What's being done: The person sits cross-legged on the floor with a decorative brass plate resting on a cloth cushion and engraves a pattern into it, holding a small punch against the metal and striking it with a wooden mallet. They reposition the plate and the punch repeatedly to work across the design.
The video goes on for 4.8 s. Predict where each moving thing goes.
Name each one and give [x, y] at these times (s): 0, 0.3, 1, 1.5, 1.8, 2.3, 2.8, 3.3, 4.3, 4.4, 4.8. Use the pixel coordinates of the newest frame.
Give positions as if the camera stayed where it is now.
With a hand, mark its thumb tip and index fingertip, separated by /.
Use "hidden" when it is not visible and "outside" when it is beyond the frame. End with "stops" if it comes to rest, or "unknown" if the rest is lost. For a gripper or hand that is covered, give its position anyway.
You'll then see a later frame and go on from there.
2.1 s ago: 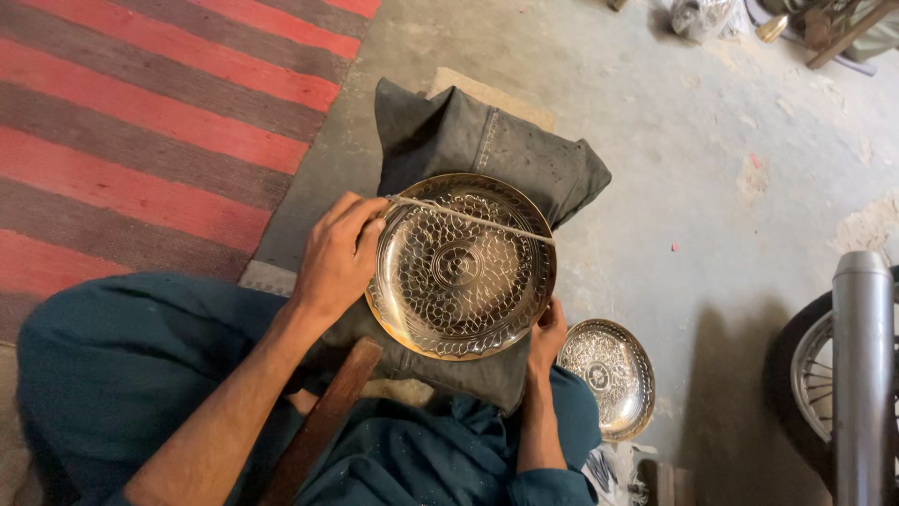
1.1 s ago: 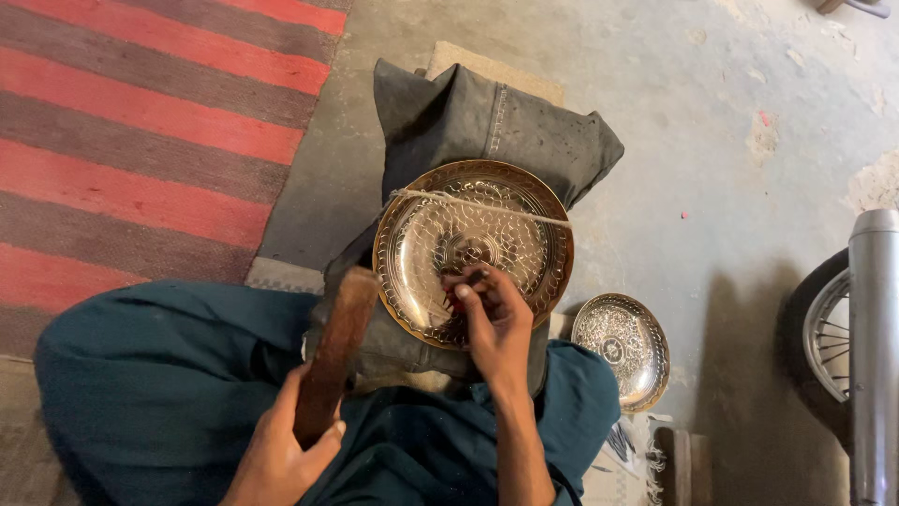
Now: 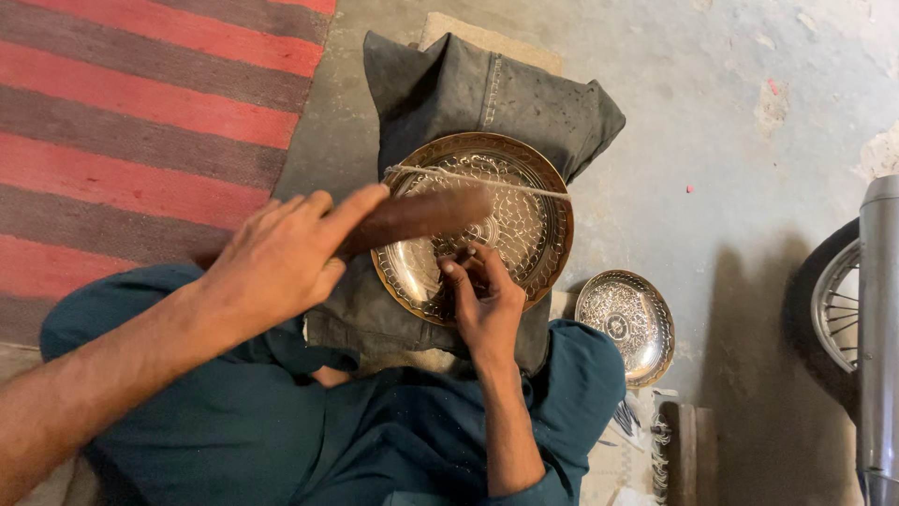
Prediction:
wooden mallet stick: [351, 232] [346, 231] [326, 227] [359, 217] [332, 224] [365, 215] [365, 216] [357, 203] [355, 242] [355, 242] [372, 219]
left hand: [338, 252]/[376, 180] [331, 227]/[386, 190] [328, 227]/[384, 189] [331, 232]/[378, 184] [326, 231]/[380, 189] [340, 238]/[378, 181] [344, 254]/[375, 169] [330, 230]/[379, 170] [329, 290]/[368, 203] [327, 292]/[369, 202] [334, 258]/[379, 175]

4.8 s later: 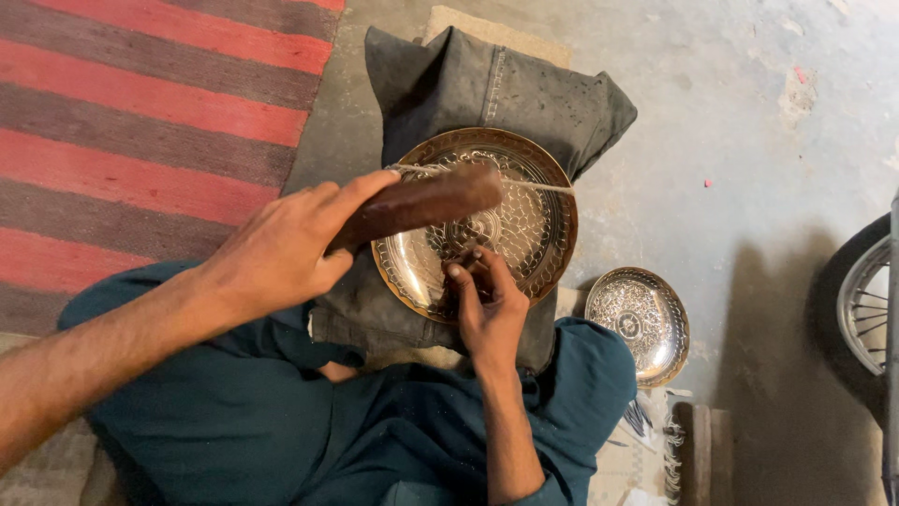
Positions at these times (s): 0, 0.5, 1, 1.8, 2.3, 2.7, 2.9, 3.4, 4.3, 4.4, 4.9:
wooden mallet stick: [372, 216] [332, 225] [369, 219] [342, 224] [362, 214] [359, 217] [367, 214] [352, 203] [334, 320] [333, 305] [343, 252]
small metal punch: [469, 260] [465, 265] [464, 260] [463, 268] [464, 260] [465, 256] [465, 255] [462, 257] [450, 257] stops
left hand: [338, 256]/[382, 173] [332, 228]/[394, 189] [339, 244]/[388, 181] [340, 237]/[384, 175] [340, 223]/[388, 183] [339, 253]/[368, 178] [341, 254]/[376, 175] [339, 213]/[393, 165] [342, 374]/[321, 304] [337, 358]/[316, 291] [341, 313]/[327, 230]
right hand: [456, 268]/[469, 247] [453, 268]/[462, 253] [455, 269]/[467, 249] [452, 269]/[456, 261] [454, 269]/[462, 247] [456, 265]/[457, 244] [456, 265]/[457, 246] [454, 265]/[465, 244] [447, 270]/[442, 246] stops

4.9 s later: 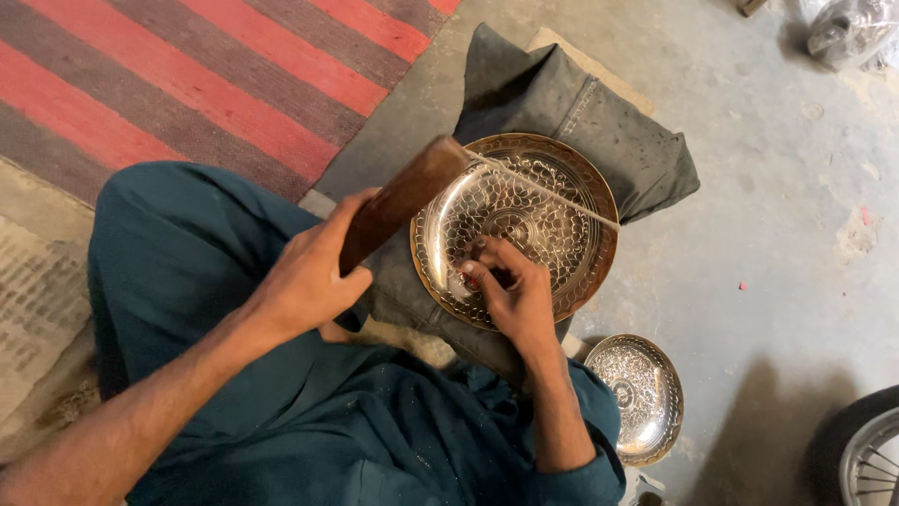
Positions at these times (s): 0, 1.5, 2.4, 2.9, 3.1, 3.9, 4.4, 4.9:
wooden mallet stick: [382, 216] [355, 237] [370, 223] [384, 228] [365, 238] [333, 275] [318, 355] [318, 355]
small metal punch: [476, 254] [477, 255] [478, 254] [479, 253] [479, 256] [599, 243] [619, 261] [622, 273]
left hand: [359, 272]/[375, 190] [349, 248]/[382, 195] [353, 250]/[377, 186] [364, 263]/[382, 194] [357, 254]/[386, 191] [319, 324]/[326, 261] [377, 272]/[371, 246] [438, 187]/[442, 177]
right hand: [469, 268]/[476, 240] [471, 268]/[468, 249] [473, 268]/[472, 242] [472, 262]/[473, 239] [469, 263]/[473, 242] [599, 245]/[602, 233] [626, 245]/[610, 235] [626, 243]/[610, 243]

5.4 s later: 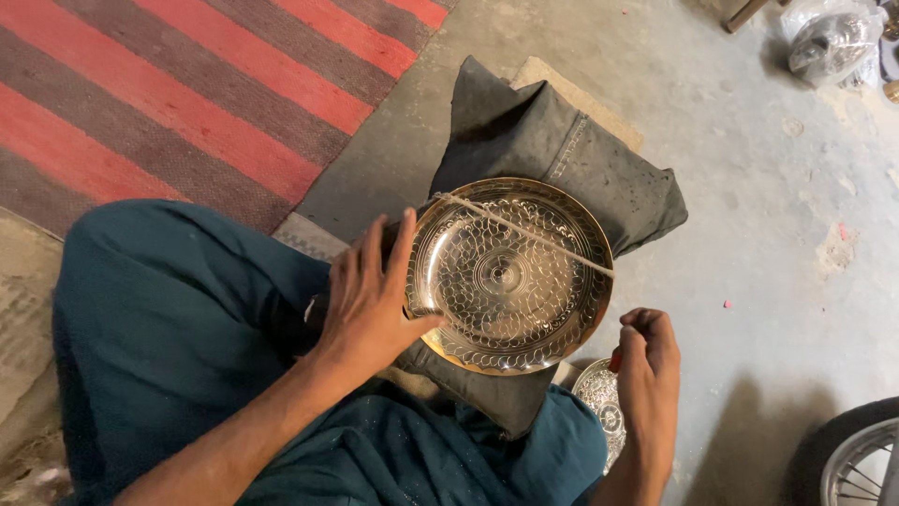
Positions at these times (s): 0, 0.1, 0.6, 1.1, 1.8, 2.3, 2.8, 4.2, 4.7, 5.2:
wooden mallet stick: [288, 429] [288, 429] [305, 397] [294, 370] [311, 310] [311, 286] [279, 301] [283, 295] [312, 270] [285, 289]
small metal punch: [627, 337] [631, 343] [484, 289] [448, 267] stops
left hand: [439, 317]/[401, 205] [421, 270]/[375, 169] [327, 379]/[314, 352] [325, 393]/[326, 312] [317, 323]/[335, 239] [329, 296]/[346, 214] [319, 272]/[351, 212] [321, 274]/[348, 211] [321, 274]/[344, 207] [318, 263]/[347, 202]
right hand: [628, 324]/[622, 322] [634, 332]/[630, 323] [484, 296]/[487, 285] [445, 277]/[445, 253] [441, 275]/[444, 245] [441, 273]/[444, 248] [442, 274]/[444, 252] [445, 275]/[442, 249] [447, 275]/[445, 247] [439, 273]/[441, 250]

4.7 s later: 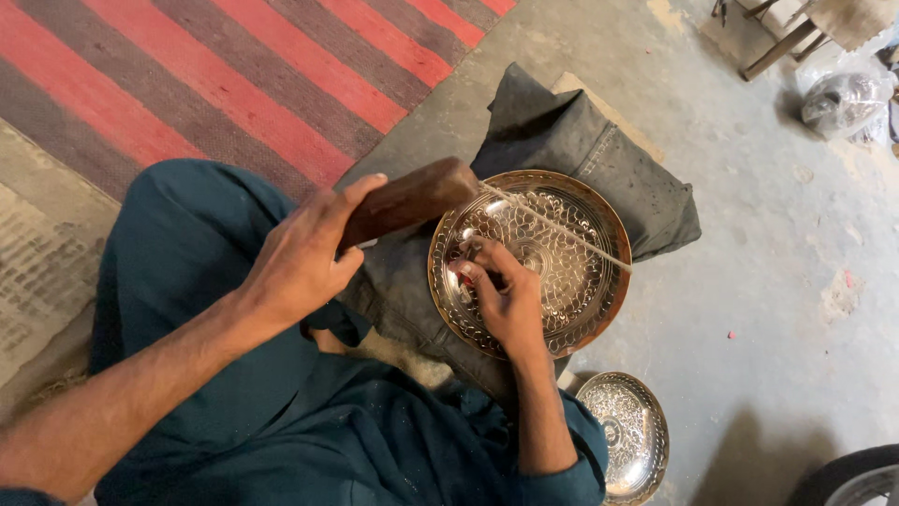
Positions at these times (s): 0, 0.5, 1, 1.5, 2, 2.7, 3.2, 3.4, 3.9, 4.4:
wooden mallet stick: [379, 211] [352, 221] [351, 259] [362, 268] [378, 229] [353, 244] [375, 229] [375, 227] [355, 241] [377, 224]
left hand: [352, 251]/[384, 187] [351, 240]/[388, 182] [335, 304]/[344, 236] [346, 310]/[357, 245] [357, 276]/[379, 199] [346, 263]/[383, 205] [354, 262]/[385, 201] [354, 261]/[382, 198] [350, 255]/[388, 200] [355, 259]/[380, 194]

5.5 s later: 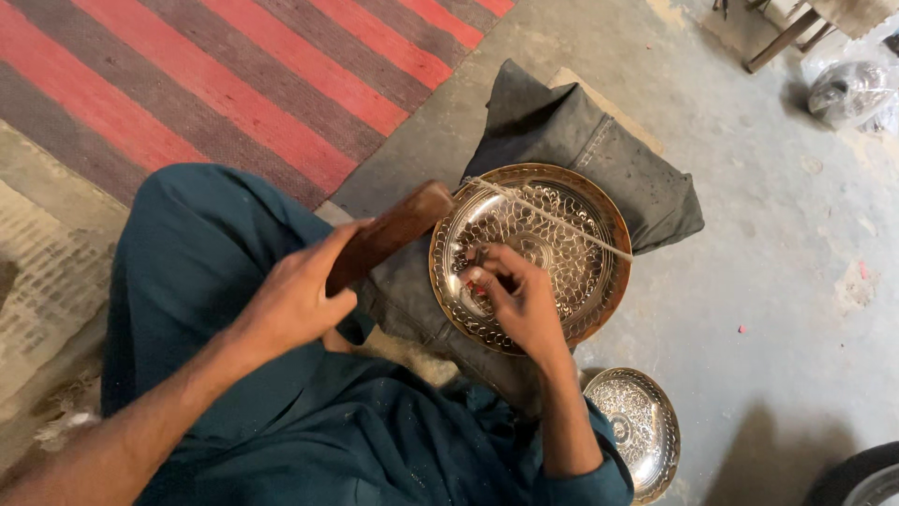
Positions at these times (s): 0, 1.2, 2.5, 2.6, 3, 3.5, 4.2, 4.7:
small metal punch: [479, 260] [475, 264] [475, 273] [474, 266] [474, 264] [472, 258] [460, 260] [457, 263]
left hand: [347, 292]/[362, 220] [351, 284]/[384, 221] [360, 269]/[387, 213] [364, 269]/[381, 205] [364, 266]/[383, 205] [366, 284]/[380, 215] [363, 294]/[367, 215] [343, 293]/[376, 229]

